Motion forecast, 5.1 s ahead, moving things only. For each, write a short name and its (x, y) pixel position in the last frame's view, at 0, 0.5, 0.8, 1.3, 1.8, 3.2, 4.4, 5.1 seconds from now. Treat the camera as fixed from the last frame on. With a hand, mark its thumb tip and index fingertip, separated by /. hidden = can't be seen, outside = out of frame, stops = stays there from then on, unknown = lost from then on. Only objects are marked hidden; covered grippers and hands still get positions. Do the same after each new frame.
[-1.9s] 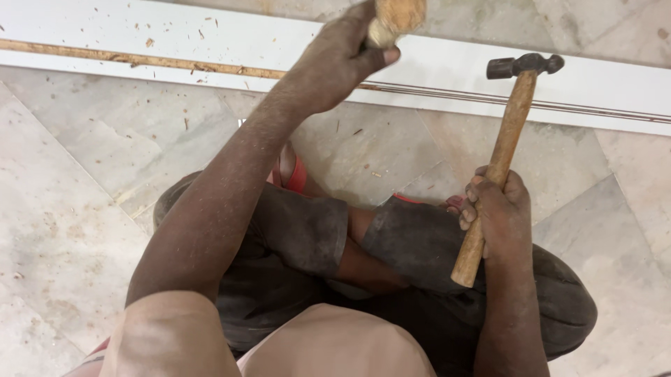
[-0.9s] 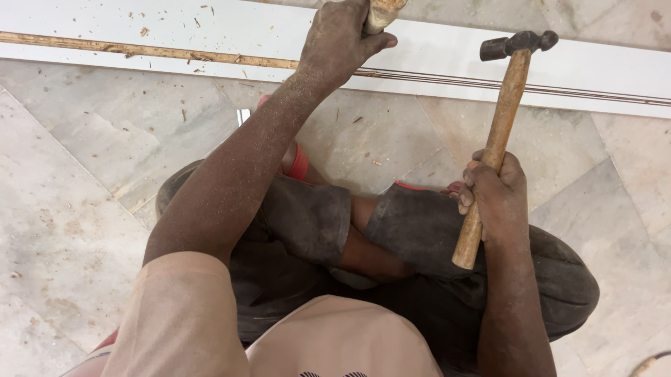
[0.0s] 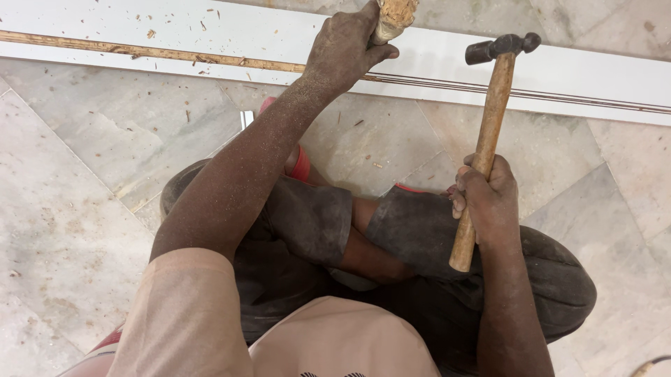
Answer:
ball-peen hammer with wooden handle: (489, 134) (532, 107) (498, 98) (451, 118) (455, 135) (472, 131) (509, 141) (522, 146)
chisel with wooden handle and green tape: (379, 38) (377, 39) (377, 44) (381, 50) (330, 34) (377, 58) hidden (376, 64)
left hand: (396, 53)/(379, 22) (393, 54)/(377, 26) (393, 60)/(380, 31) (391, 69)/(379, 43) (326, 46)/(323, 35) (385, 73)/(380, 48) unknown
right hand: (467, 169)/(465, 162) (467, 159)/(478, 149) (454, 156)/(462, 145) (431, 163)/(433, 158) (435, 170)/(434, 163) (445, 166)/(443, 156) (477, 172)/(479, 162) (488, 176)/(491, 162)

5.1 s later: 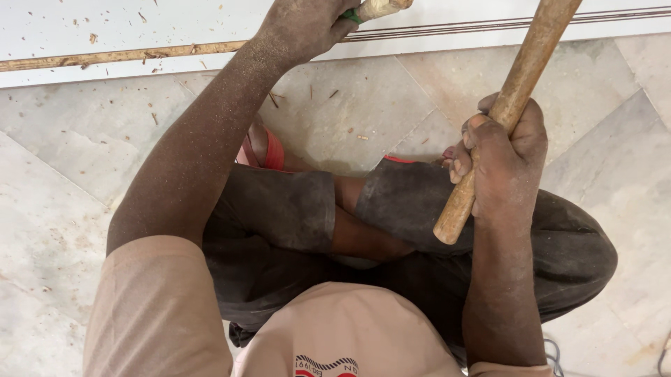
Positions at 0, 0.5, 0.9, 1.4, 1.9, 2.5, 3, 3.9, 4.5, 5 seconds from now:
ball-peen hammer with wooden handle: (521, 82) (501, 79) (475, 79) (483, 86) (461, 86) (453, 88) (430, 84) (422, 103) (379, 101) (448, 122)
chisel with wooden handle and green tape: (353, 15) (343, 19) (338, 21) (318, 16) (321, 25) (315, 26) (313, 26) (293, 35) (304, 38) (190, 38)
left hand: (354, 27)/(349, 14) (343, 29)/(330, 15) (341, 29)/(330, 16) (319, 27)/(309, 15) (324, 37)/(314, 24) (319, 35)/(307, 23) (315, 33)/(307, 22) (296, 37)/(288, 26) (303, 45)/(295, 32) (196, 38)/(186, 34)
right hand: (482, 125)/(485, 107) (460, 128)/(463, 113) (438, 130)/(440, 117) (444, 131)/(446, 120) (417, 143)/(420, 131) (425, 139)/(426, 126) (390, 146)/(394, 136) (395, 150)/(397, 138) (370, 148)/(373, 139) (425, 145)/(424, 141)

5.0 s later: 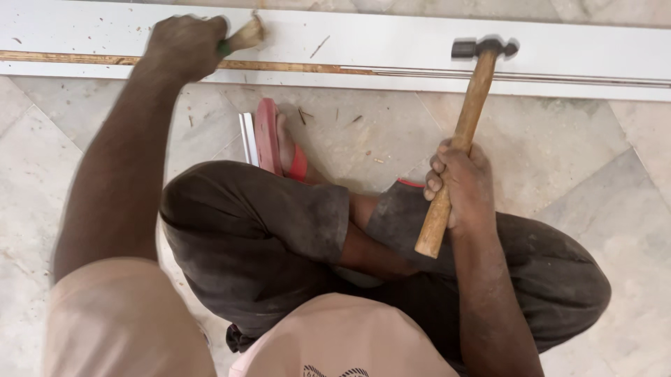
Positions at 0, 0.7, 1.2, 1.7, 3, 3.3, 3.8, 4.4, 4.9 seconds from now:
ball-peen hammer with wooden handle: (467, 128) (362, 149) (362, 149) (362, 149) (362, 149) (362, 149) (362, 149) (370, 142) (373, 144)
chisel with wooden handle and green tape: (223, 47) (130, 114) stops
short silver-white channel piece: (248, 141) (217, 128) (210, 54) (243, 49) (249, 52) (251, 48) (254, 50) stops
left hand: (227, 47)/(218, 44) (254, 157)/(229, 132) (215, 63)/(223, 58) (239, 56)/(246, 51) (262, 64)/(268, 52) (272, 61)/(266, 53) (282, 60)/(274, 52) (285, 59)/(277, 47) (281, 64)/(273, 47)
right hand: (442, 150)/(441, 147) (388, 189)/(407, 154) (380, 157)/(392, 131) (370, 157)/(382, 130) (369, 161)/(375, 131) (366, 161)/(375, 131) (367, 163)/(377, 134) (368, 156)/(389, 126) (370, 159)/(388, 133)

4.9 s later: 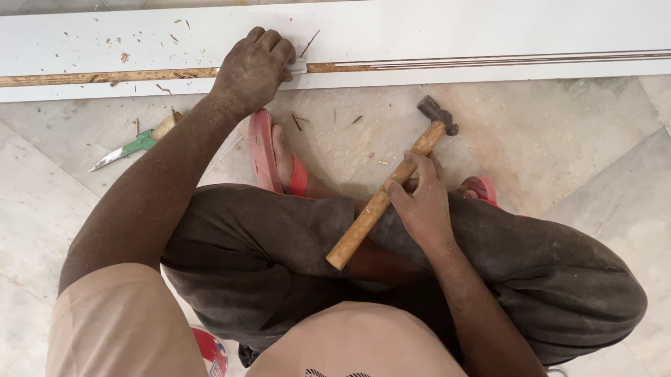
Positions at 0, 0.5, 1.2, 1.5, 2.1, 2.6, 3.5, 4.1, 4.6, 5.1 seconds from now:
ball-peen hammer with wooden handle: (397, 177) (399, 176) (398, 175) (401, 174) (403, 174) (407, 177) (419, 177) (425, 171) (427, 169) (414, 168)
chisel with wooden handle and green tape: (142, 141) (142, 141) (142, 141) (142, 141) (142, 141) (142, 141) (156, 136) (155, 88) outside outside
short silver-white channel piece: (263, 70) (262, 71) (270, 63) (281, 69) (293, 68) (252, 71) (205, 162) stops
left hand: (292, 78)/(283, 60) (293, 78)/(294, 60) (303, 72)/(306, 59) (315, 75)/(316, 60) (332, 74)/(325, 53) (259, 79)/(257, 60) (167, 147)/(151, 126) (183, 83)/(164, 64) outside outside
right hand: (389, 183)/(407, 154) (386, 182)/(405, 154) (400, 170)/(439, 138) (402, 170)/(443, 138) (405, 170)/(446, 139) (410, 169)/(434, 150) (423, 160)/(419, 157) (424, 157)/(421, 153) (422, 151)/(424, 147) (407, 150)/(410, 149)

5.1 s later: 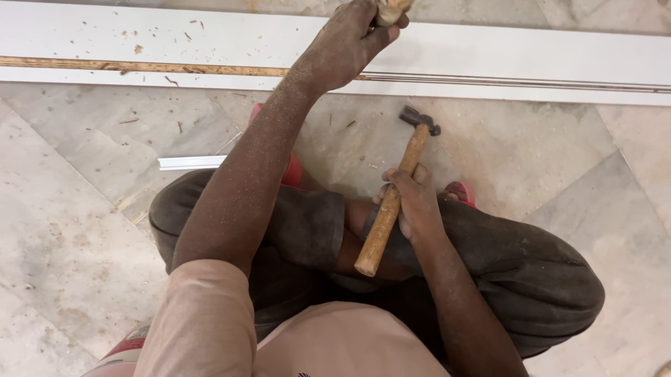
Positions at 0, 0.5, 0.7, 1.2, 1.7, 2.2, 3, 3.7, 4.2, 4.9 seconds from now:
ball-peen hammer with wooden handle: (397, 186) (397, 183) (397, 184) (399, 184) (482, 113) (494, 105) (502, 99) (513, 111) (485, 112) (482, 109)
chisel with wooden handle and green tape: (381, 21) (391, 37) (390, 40) (387, 43) (384, 42) (383, 43) (389, 45) (398, 40) (398, 47) (400, 45)
left hand: (398, 26)/(398, 12) (404, 41)/(398, 36) (401, 45)/(397, 41) (393, 56)/(389, 53) (397, 59)/(396, 44) (396, 58)/(396, 43) (397, 62)/(393, 50) (412, 50)/(399, 52) (413, 60)/(400, 61) (414, 59)/(409, 49)
right hand: (392, 170)/(393, 169) (390, 168)/(392, 166) (390, 168)/(394, 165) (392, 169)/(396, 166) (439, 171)/(481, 111) (444, 158)/(498, 100) (447, 154)/(498, 100) (475, 145)/(510, 102) (454, 146)/(487, 102) (448, 151)/(496, 101)

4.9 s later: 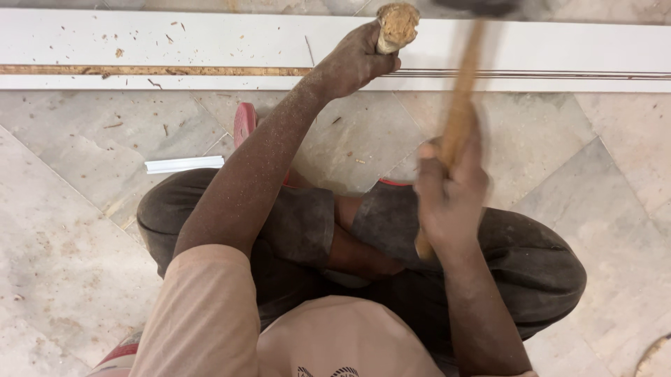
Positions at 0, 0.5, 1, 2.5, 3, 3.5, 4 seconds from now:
ball-peen hammer with wooden handle: (461, 105) (440, 120) (463, 108) (466, 113) (459, 118) (462, 116) (517, 113)
chisel with wooden handle and green tape: (384, 48) (386, 49) (381, 55) (391, 52) (398, 50) (400, 45) (406, 54)
left hand: (397, 63)/(392, 53) (398, 66)/(398, 49) (393, 70)/(394, 50) (415, 63)/(400, 63) (417, 63)/(409, 51) (417, 63)/(414, 42) (420, 68)/(418, 43)
right hand: (432, 146)/(475, 97) (424, 152)/(452, 107) (436, 149)/(466, 106) (443, 139)/(468, 104) (444, 150)/(482, 109) (443, 147)/(464, 108) (467, 154)/(489, 117)

